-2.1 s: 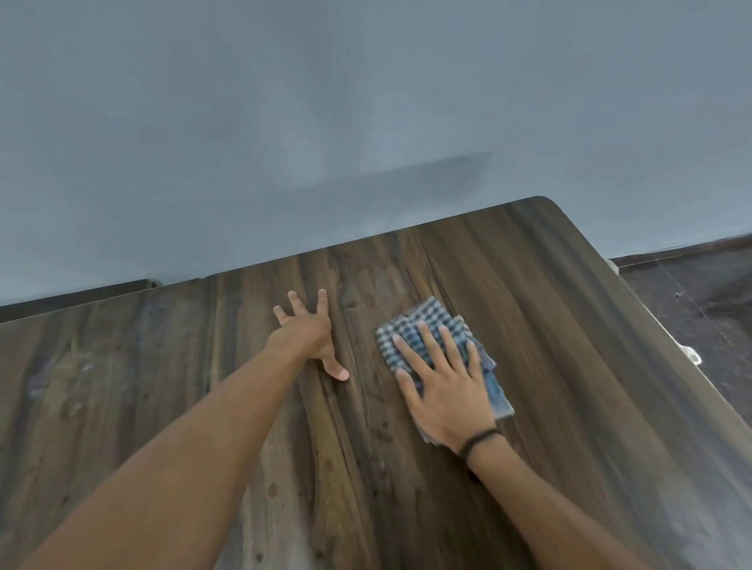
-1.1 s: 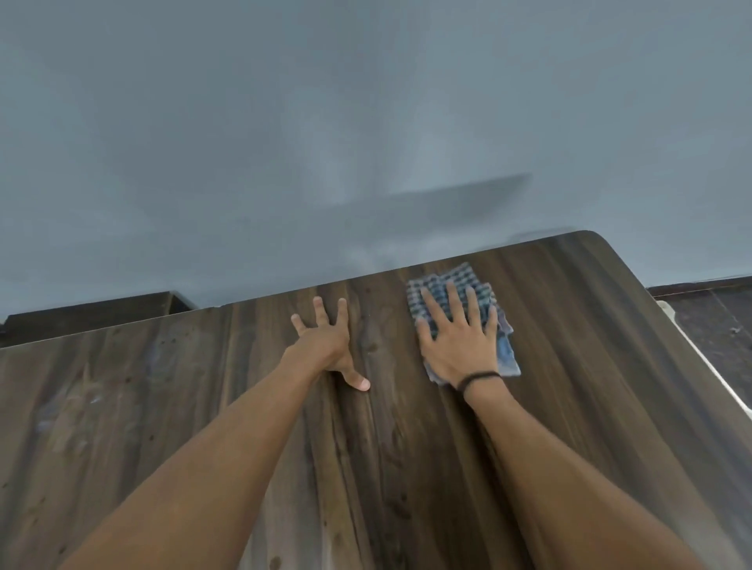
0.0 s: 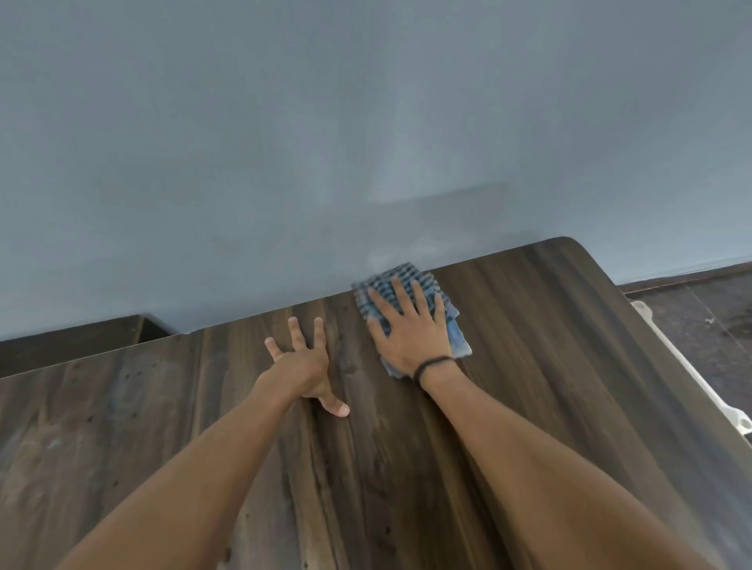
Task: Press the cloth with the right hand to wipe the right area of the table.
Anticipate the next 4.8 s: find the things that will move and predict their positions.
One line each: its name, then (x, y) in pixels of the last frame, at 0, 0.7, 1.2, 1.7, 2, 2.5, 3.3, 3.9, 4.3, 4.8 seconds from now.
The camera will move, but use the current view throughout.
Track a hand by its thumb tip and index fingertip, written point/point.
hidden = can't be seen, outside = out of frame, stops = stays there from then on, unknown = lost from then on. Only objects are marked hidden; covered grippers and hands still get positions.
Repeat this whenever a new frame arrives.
blue checkered cloth: (410, 319) (391, 331) (396, 314) (400, 320) (406, 316) (381, 334) (381, 332) (392, 348) (377, 333) (386, 322)
left hand: (347, 412)/(316, 320) (348, 413)/(315, 321) (304, 421)/(281, 327) stops
right hand: (373, 315)/(377, 285) (353, 331)/(356, 298) (354, 309)/(362, 278) (360, 316)/(366, 285) (367, 314)/(371, 285) (340, 331)/(344, 301) (343, 334)/(344, 303) (354, 347)/(357, 314) (335, 334)/(346, 304) (347, 323)/(353, 293)

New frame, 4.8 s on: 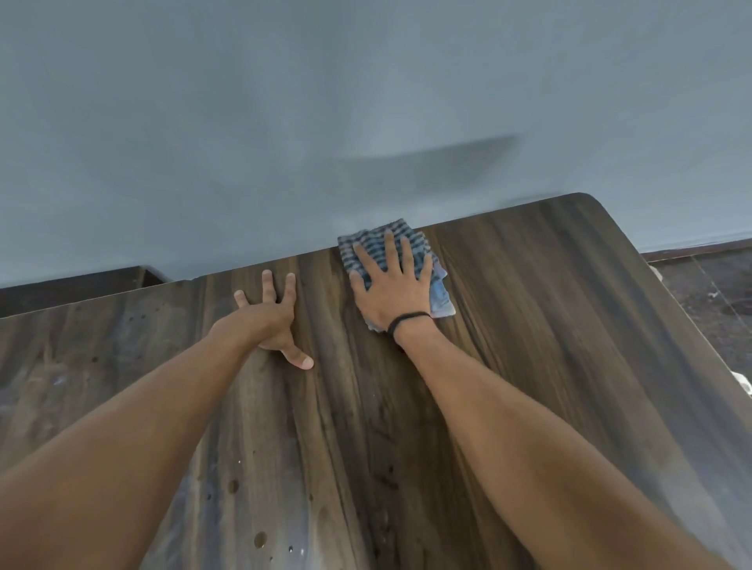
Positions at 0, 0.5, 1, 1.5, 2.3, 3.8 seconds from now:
blue checkered cloth: (395, 274) (418, 346) (407, 387) (432, 376) (460, 447) outside
left hand: (314, 366)/(290, 276) (314, 366)/(288, 276) (314, 364)/(287, 276) (315, 364)/(289, 276) (312, 365)/(289, 278) (345, 524)/(308, 409)
right hand: (355, 273)/(362, 244) (375, 351)/(381, 311) (357, 396)/(365, 351) (386, 380)/(397, 339) (410, 449)/(417, 399) outside

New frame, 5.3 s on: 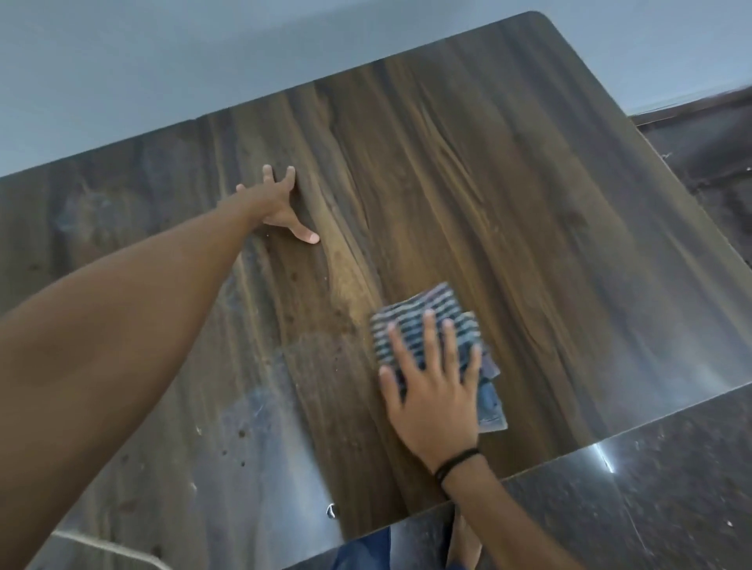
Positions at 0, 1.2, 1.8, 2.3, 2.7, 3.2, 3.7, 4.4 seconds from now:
blue checkered cloth: (437, 362) (383, 278) (363, 234) (347, 198) (338, 191) (363, 171) (329, 178) (340, 122)
left hand: (318, 241)/(288, 166) (300, 220)/(276, 151) (264, 208)/(249, 139) (264, 208)/(247, 134) (265, 209)/(249, 134) (266, 208)/(251, 135) (264, 210)/(248, 133) (264, 209)/(243, 126)
right hand: (389, 371)/(400, 329) (338, 281)/(352, 246) (320, 235)/(335, 204) (304, 197)/(318, 168) (296, 191)/(309, 162) (323, 169)/(337, 143) (291, 182)/(298, 155) (302, 119)/(313, 94)

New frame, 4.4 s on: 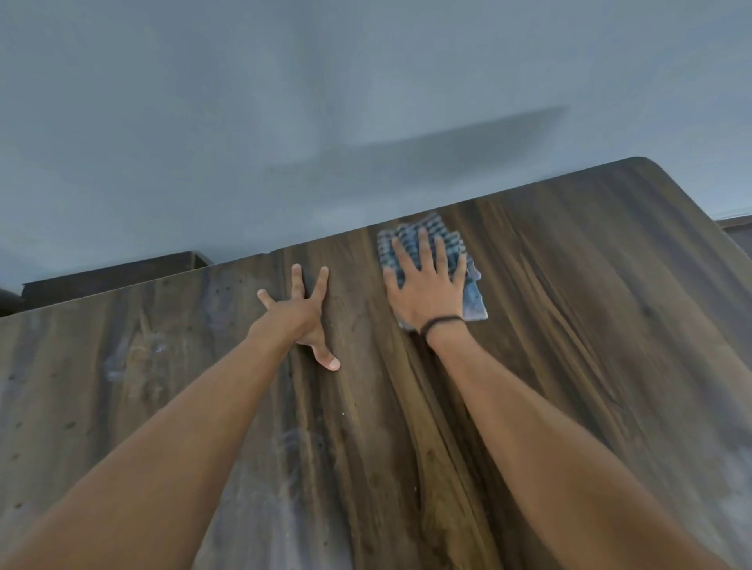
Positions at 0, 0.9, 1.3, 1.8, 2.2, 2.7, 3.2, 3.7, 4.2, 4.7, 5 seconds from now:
blue checkered cloth: (430, 270) (395, 248) (392, 280) (372, 265) (384, 332) (406, 368) (432, 430) (435, 497) (461, 547) outside outside
left hand: (337, 368)/(322, 268) (336, 372)/(321, 269) (334, 363)/(311, 267) (309, 355)/(284, 266) (310, 353)/(284, 264) (316, 359)/(287, 289) (320, 405)/(295, 308) (342, 562)/(315, 417) outside/(312, 420) (338, 569)/(315, 424) (342, 565)/(312, 437)
right hand: (389, 267)/(401, 236) (356, 240)/(364, 214) (355, 282)/(359, 251) (332, 264)/(340, 234) (344, 338)/(349, 301) (362, 372)/(372, 331) (382, 431)/(392, 384) (385, 513)/(386, 455) (406, 556)/(414, 491) outside/(448, 551) outside

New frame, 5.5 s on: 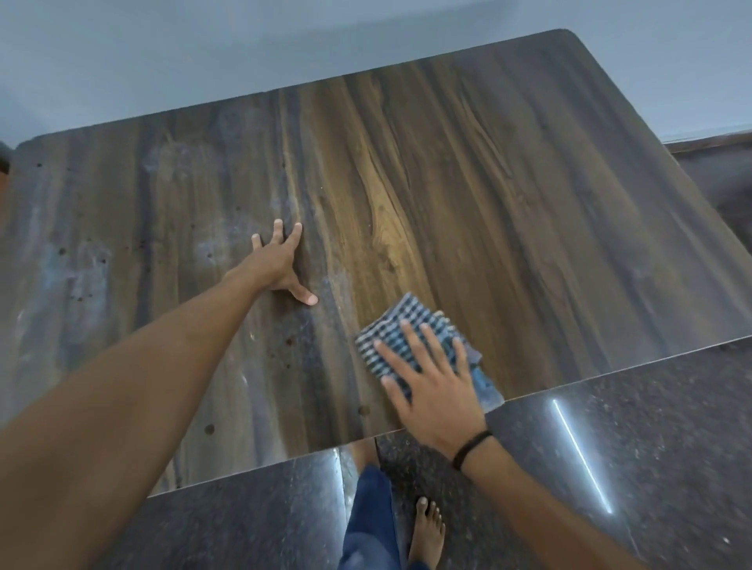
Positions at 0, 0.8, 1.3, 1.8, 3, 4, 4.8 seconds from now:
blue checkered cloth: (427, 360) (392, 358) (387, 339) (366, 326) (330, 218) (324, 146) (311, 118)
left hand: (313, 307)/(296, 225) (313, 306)/(295, 222) (281, 280)/(258, 205) (280, 281)/(258, 206) (258, 216)/(234, 150) (257, 186)/(237, 127) (254, 182)/(233, 119)
right hand: (388, 376)/(383, 339) (353, 367)/(356, 330) (350, 347)/(354, 312) (326, 347)/(326, 311) (293, 226)/(300, 197) (291, 149)/(299, 124) (276, 115)/(285, 97)

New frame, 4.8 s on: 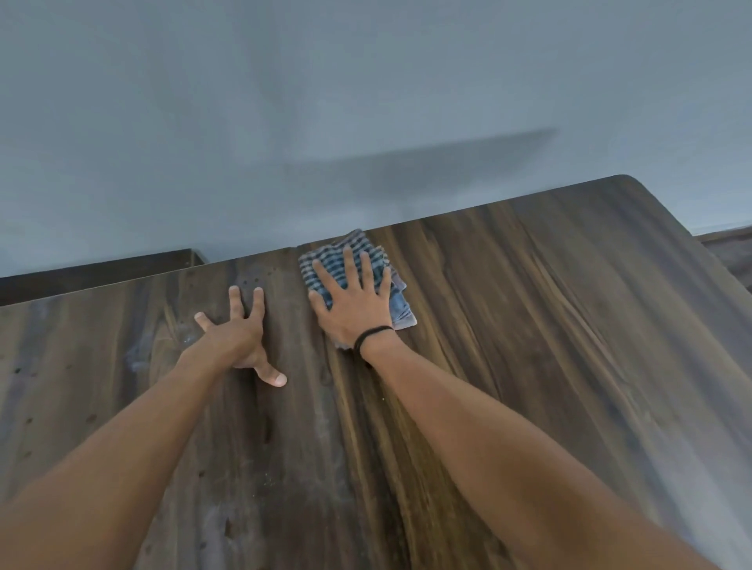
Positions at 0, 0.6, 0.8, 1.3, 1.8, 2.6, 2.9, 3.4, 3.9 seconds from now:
blue checkered cloth: (356, 287) (350, 281) (367, 264) (342, 286) (340, 277) (350, 274) (346, 282) (355, 339) (346, 370)
left hand: (285, 381)/(254, 288) (279, 338)/(238, 265) (279, 335)/(239, 264) (278, 335)/(238, 265) (266, 334)/(233, 262) (256, 345)/(233, 266) (254, 343)/(231, 264) (255, 344)/(228, 265) (260, 383)/(234, 295)
right hand: (314, 290)/(322, 259) (308, 283)/(316, 251) (326, 261)/(337, 233) (301, 297)/(304, 263) (297, 275)/(307, 244) (309, 269)/(321, 240) (305, 282)/(315, 252) (309, 344)/(320, 305) (300, 384)/(309, 340)

